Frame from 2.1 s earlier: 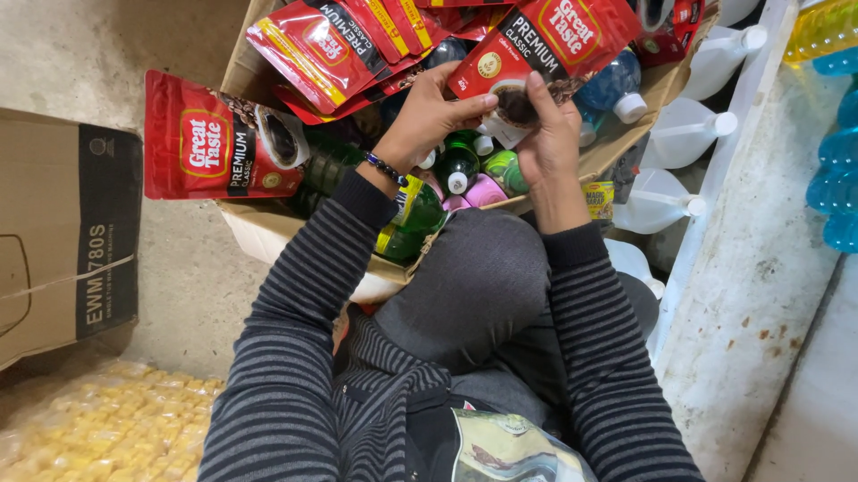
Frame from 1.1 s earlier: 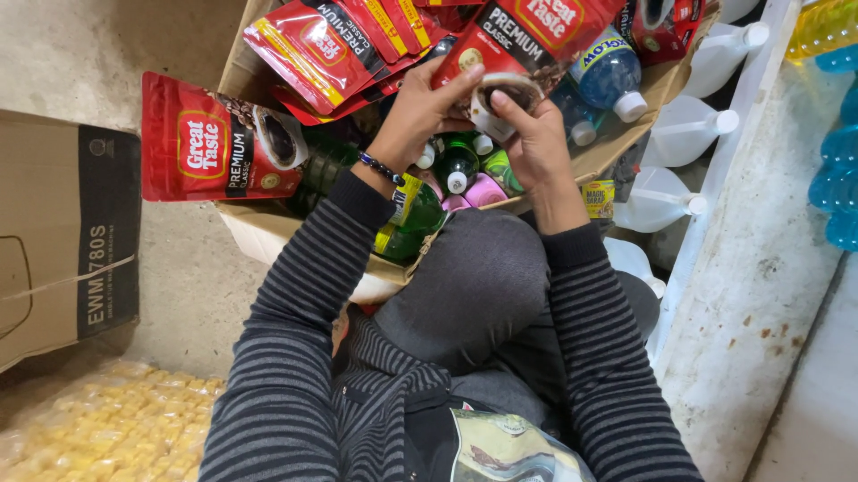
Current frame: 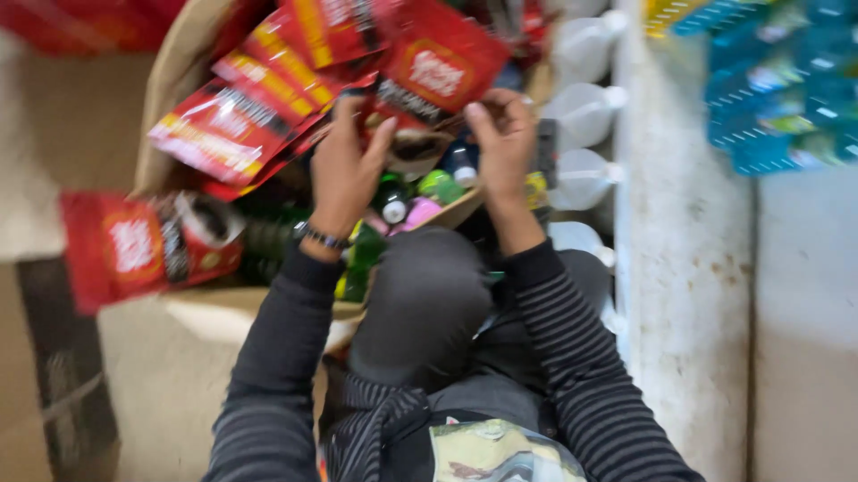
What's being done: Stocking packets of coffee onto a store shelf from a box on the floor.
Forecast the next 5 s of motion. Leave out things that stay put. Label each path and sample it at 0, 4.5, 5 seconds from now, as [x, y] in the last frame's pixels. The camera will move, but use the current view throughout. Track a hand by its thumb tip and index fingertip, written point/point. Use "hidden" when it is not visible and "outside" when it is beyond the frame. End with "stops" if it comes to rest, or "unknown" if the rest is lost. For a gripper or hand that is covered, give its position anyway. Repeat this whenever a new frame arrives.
red Great Taste coffee pouch: [426, 83] outside outside
left hand: [392, 124]/[368, 105] outside outside

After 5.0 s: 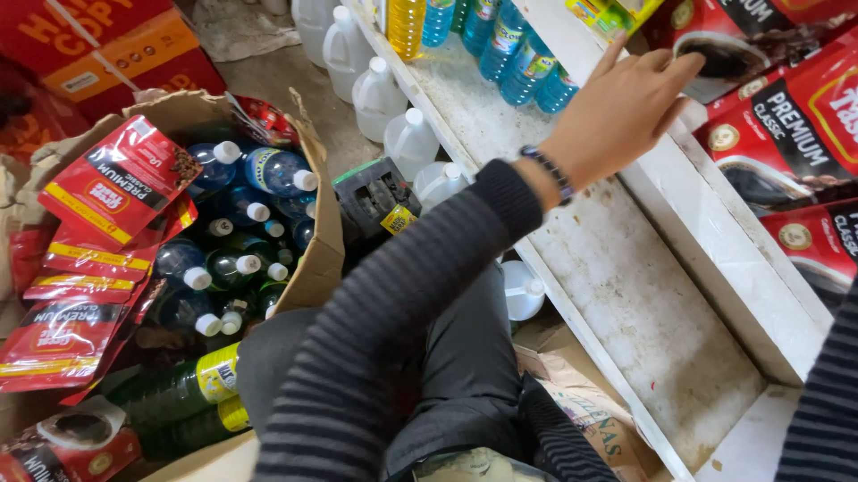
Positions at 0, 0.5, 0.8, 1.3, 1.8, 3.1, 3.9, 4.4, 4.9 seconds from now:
red Great Taste coffee pouch: [121, 179] [121, 179] [121, 179] [121, 179] [121, 179] [168, 198] [144, 223] [164, 209] [151, 216]
left hand: [683, 98]/[696, 56] [309, 156]/[286, 108] [117, 261]/[93, 238] [95, 320]/[79, 313] [135, 259]/[153, 245] [165, 220]/[121, 207] [143, 230]/[146, 220] [169, 233]/[135, 207] [140, 243]/[85, 224]

